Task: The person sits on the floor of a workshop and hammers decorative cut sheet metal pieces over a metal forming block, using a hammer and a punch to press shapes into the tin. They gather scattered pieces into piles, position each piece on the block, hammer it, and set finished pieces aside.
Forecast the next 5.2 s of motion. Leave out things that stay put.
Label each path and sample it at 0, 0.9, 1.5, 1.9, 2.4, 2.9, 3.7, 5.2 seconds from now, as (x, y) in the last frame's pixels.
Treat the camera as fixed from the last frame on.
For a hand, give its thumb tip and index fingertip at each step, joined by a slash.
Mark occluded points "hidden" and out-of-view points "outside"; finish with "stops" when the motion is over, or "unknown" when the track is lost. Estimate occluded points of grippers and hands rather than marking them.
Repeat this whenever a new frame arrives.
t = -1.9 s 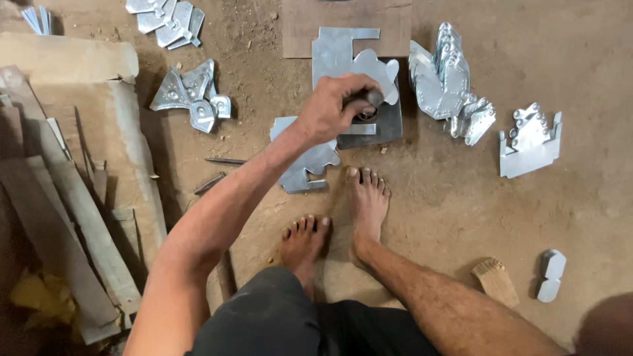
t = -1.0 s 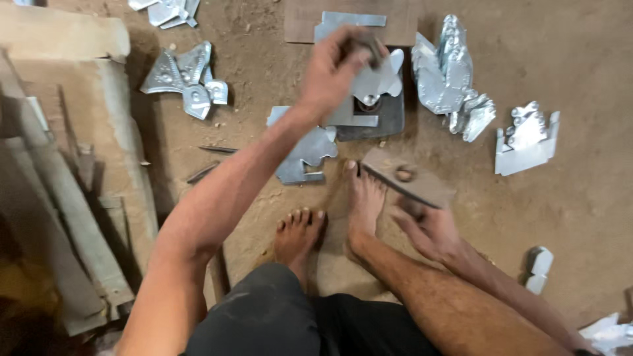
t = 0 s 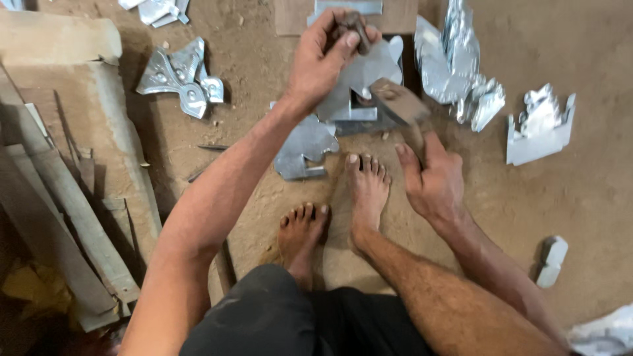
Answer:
short steel punch: (357, 32) (293, 116) (257, 71) (231, 67) (365, 63) (375, 86) (380, 89) (366, 41)
wooden-handled hammer: (409, 119) (413, 166) (413, 166) (413, 166) (413, 166) (430, 163) (567, 182) (406, 112)
scalloped sheet metal cutout with two tabs: (354, 69) (346, 59) (340, 56) (341, 56) (333, 41) stops
left hand: (353, 36)/(359, 27) (320, 102)/(313, 110) (286, 53)/(284, 63) (261, 43)/(254, 53) (358, 79)/(375, 57) (363, 89)/(385, 62) (361, 88)/(377, 46) (359, 43)/outside
right hand: (397, 143)/(411, 143) (393, 51)/(392, 48) (390, 68)/(389, 71) (390, 73)/(390, 74) (416, 93)/(415, 94) (430, 192)/(434, 196) (395, 166)/(409, 169) (409, 156)/(420, 166)

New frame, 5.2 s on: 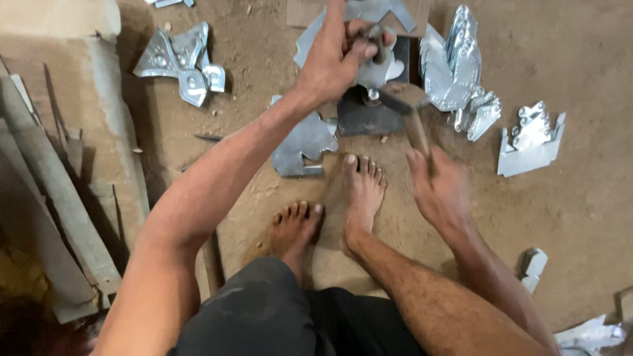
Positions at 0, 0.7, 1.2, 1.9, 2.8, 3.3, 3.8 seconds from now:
short steel punch: (376, 43) (313, 41) (309, 94) (301, 49) (375, 83) (381, 92) (384, 86)
wooden-handled hammer: (411, 117) (427, 169) (417, 181) (417, 181) (417, 181) (421, 172) (489, 90)
scalloped sheet metal cutout with two tabs: (354, 28) (367, 44) (386, 46) (401, 61) (409, 57) (407, 39) (407, 39)
left hand: (369, 44)/outside (332, 55)/(324, 31) (339, 83)/(334, 78) (309, 44)/(303, 28) (369, 91)/(390, 72) (363, 93)/(394, 49) (364, 88)/(388, 32)
right hand: (409, 161)/(418, 171) (419, 191)/(429, 199) (425, 43)/(423, 32) (411, 84)/(405, 95) (413, 101)/(411, 111) (425, 196)/(435, 188) (409, 170)/(416, 154)

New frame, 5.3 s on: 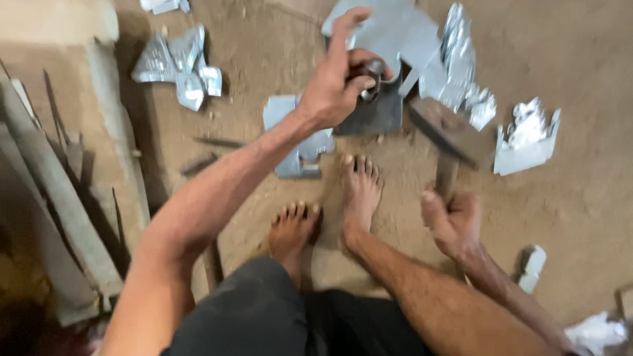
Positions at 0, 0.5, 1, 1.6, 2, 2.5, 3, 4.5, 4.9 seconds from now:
short steel punch: (373, 73) (373, 47) (372, 46) (364, 38) (319, 54) (357, 68) (365, 77) (373, 90) (376, 90)
wooden-handled hammer: (445, 148) (422, 133) (425, 116) (405, 172) (405, 172) (405, 172) (405, 172) (452, 145) (582, 190)
scalloped sheet metal cutout with two tabs: (394, 35) (394, 35) (394, 35) (398, 42) (384, 61) (382, 64) (386, 63) (373, 60) (373, 60)
left hand: (367, 77)/(368, 15) (367, 55)/(358, 6) (369, 52)/(360, 4) (359, 43)/(356, 5) (319, 60)/(318, 31) (355, 77)/(367, 51) (360, 85)/(375, 62) (355, 90)/(374, 45) (355, 90)/(376, 41)
right hand: (428, 190)/(431, 201) (400, 150)/(401, 161) (410, 147)/(406, 156) (418, 147)/(422, 141) (389, 103)/(387, 117) (377, 111)/(375, 122) (377, 113)/(375, 123) (421, 173)/(426, 160) (357, 185)/(356, 171)

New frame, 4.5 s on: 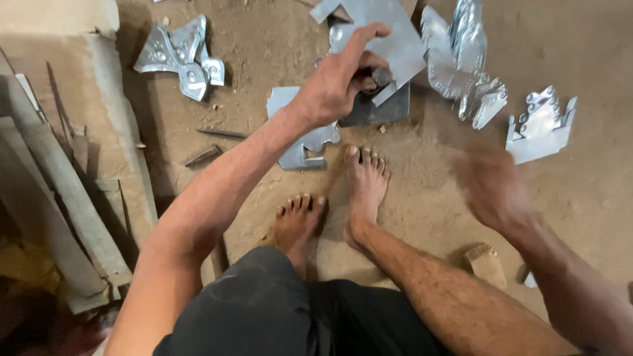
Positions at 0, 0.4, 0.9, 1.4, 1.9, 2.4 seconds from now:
short steel punch: (380, 77) (383, 77) (382, 78) (376, 32) (376, 31) (343, 66)
wooden-handled hammer: (463, 133) (601, 179) (605, 188) (492, 124) (409, 106) (422, 163)
left hand: (361, 78)/(381, 29) (361, 78)/(383, 25) (364, 78)/(379, 29) (372, 37)/(370, 2) (370, 40)/(368, 9) (355, 92)/(351, 67)
right hand: (430, 163)/(435, 150) (364, 177)/(363, 163) (361, 164)/(369, 173) (432, 158)/(432, 151) (397, 136)/(403, 140) (423, 176)/(436, 169)

